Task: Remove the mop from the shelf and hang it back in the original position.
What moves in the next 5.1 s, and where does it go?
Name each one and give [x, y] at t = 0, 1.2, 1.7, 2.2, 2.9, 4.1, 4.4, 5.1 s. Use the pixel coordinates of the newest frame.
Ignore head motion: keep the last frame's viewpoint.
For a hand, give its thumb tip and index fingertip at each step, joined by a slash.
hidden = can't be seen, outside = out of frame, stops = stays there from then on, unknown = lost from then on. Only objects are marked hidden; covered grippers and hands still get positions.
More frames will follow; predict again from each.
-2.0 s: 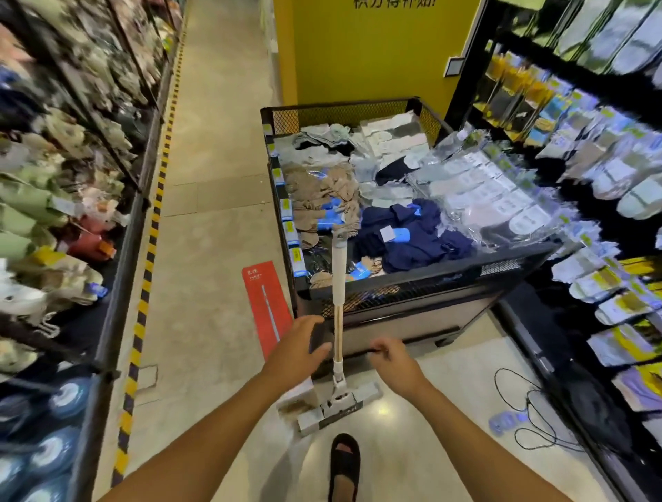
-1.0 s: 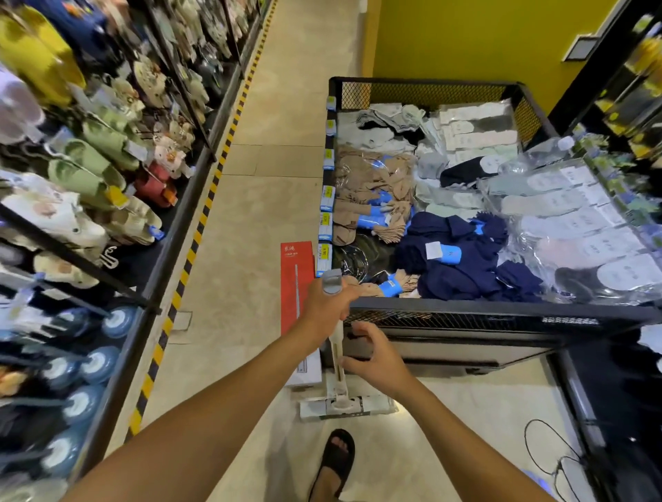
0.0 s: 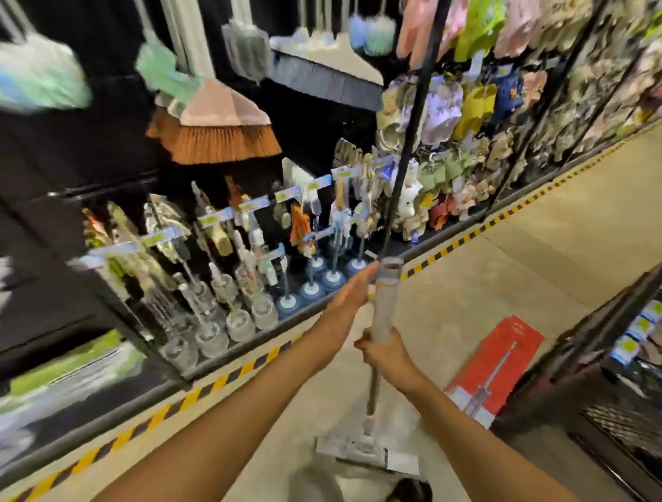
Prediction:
white mop with steel pole: [375, 378] outside outside outside outside outside outside outside
left hand: [376, 272]/[381, 263] outside outside unknown
right hand: [358, 353]/[368, 348] outside outside outside unknown

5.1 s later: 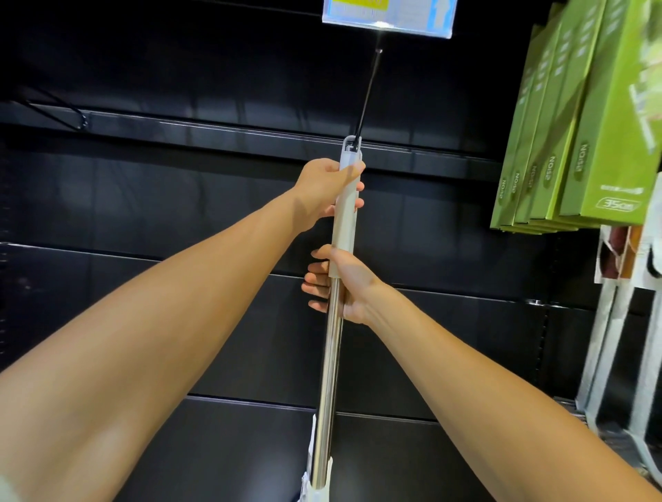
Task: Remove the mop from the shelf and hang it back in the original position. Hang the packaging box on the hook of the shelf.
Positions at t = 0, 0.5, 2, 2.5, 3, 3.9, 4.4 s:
white mop with steel pole: [330, 378] [327, 403] outside hidden hidden hidden hidden
left hand: [360, 164]/[356, 173] [346, 248]/[334, 228] outside unknown
right hand: [309, 257]/[307, 274] [324, 347]/[324, 346] outside unknown

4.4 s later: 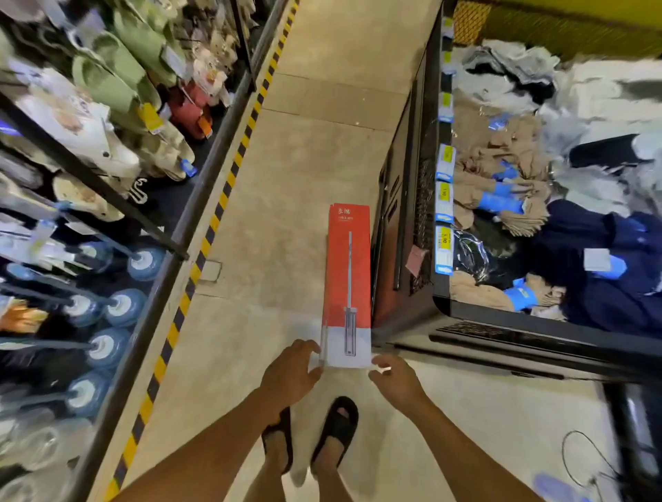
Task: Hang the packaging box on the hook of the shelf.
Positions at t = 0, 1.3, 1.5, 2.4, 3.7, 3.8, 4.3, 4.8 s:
red and white mop box: [349, 285] [341, 282] [343, 282] [323, 266] [327, 281] [319, 275] [227, 323] outside
left hand: [322, 367]/[320, 350] [330, 325]/[327, 330] [328, 323]/[323, 327] [282, 332]/[269, 329] [290, 151]/[274, 155] [270, 161]/[259, 156] [121, 290]/[102, 242] outside
right hand: [371, 376]/[372, 364] [348, 343]/[354, 339] [348, 339]/[352, 336] [341, 270]/[338, 277] [369, 274]/[350, 273] [358, 274]/[345, 267] [108, 104]/[219, 24] outside

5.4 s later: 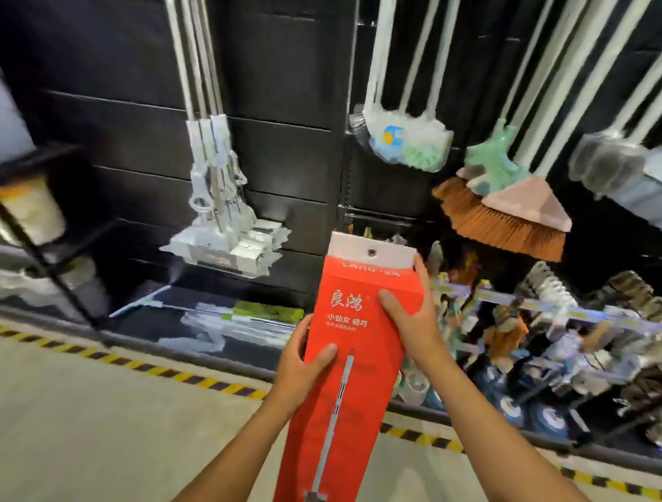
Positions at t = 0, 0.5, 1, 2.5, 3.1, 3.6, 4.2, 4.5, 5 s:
red and white mop box: [344, 383] [188, 348] [106, 315] outside outside outside outside outside outside
left hand: [338, 345]/[326, 319] [175, 340]/[153, 325] [95, 333]/[65, 325] outside outside outside outside outside outside
right hand: [377, 292]/[416, 256] [180, 284]/[211, 239] [77, 269]/[90, 230] outside outside outside outside outside outside

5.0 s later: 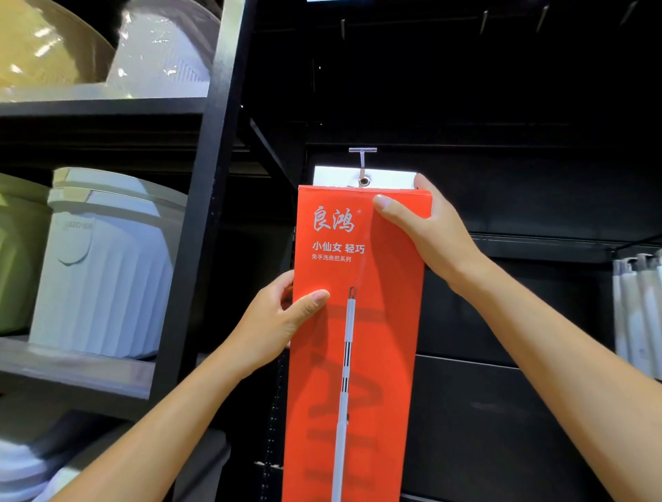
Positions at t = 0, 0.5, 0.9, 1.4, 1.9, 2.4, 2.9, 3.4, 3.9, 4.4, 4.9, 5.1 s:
left hand: [327, 286]/[325, 273] [319, 294]/[324, 292] [325, 290]/[331, 293] [337, 294]/[340, 296] [334, 299]/[334, 297] [324, 386]/[316, 370] outside unknown
right hand: [375, 196]/[387, 194] [370, 214]/[380, 221] [368, 234]/[375, 238] [365, 251]/[387, 238] [369, 265]/[376, 253] [385, 387]/[403, 366] outside unknown

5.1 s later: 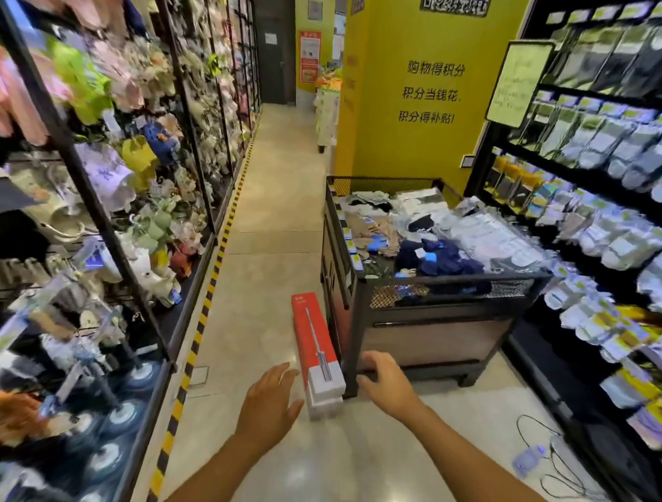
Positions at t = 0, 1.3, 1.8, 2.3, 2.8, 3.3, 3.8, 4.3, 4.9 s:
red and white mop box: [317, 345] [314, 339] [320, 354] [310, 348] [290, 331] [281, 272] [216, 306] [166, 420] outside
left hand: [304, 400]/[297, 370] [312, 345]/[306, 347] [318, 364]/[314, 363] [310, 346]/[295, 351] [281, 329]/[269, 326] [270, 290]/[250, 295] [206, 261]/[183, 281] [143, 383]/[121, 407] outside
right hand: [361, 381]/[362, 364] [318, 335]/[320, 330] [327, 350]/[327, 342] [323, 343]/[323, 335] [303, 319]/[306, 319] [287, 238]/[279, 256] [236, 263]/[229, 278] [200, 361]/[177, 362] unknown

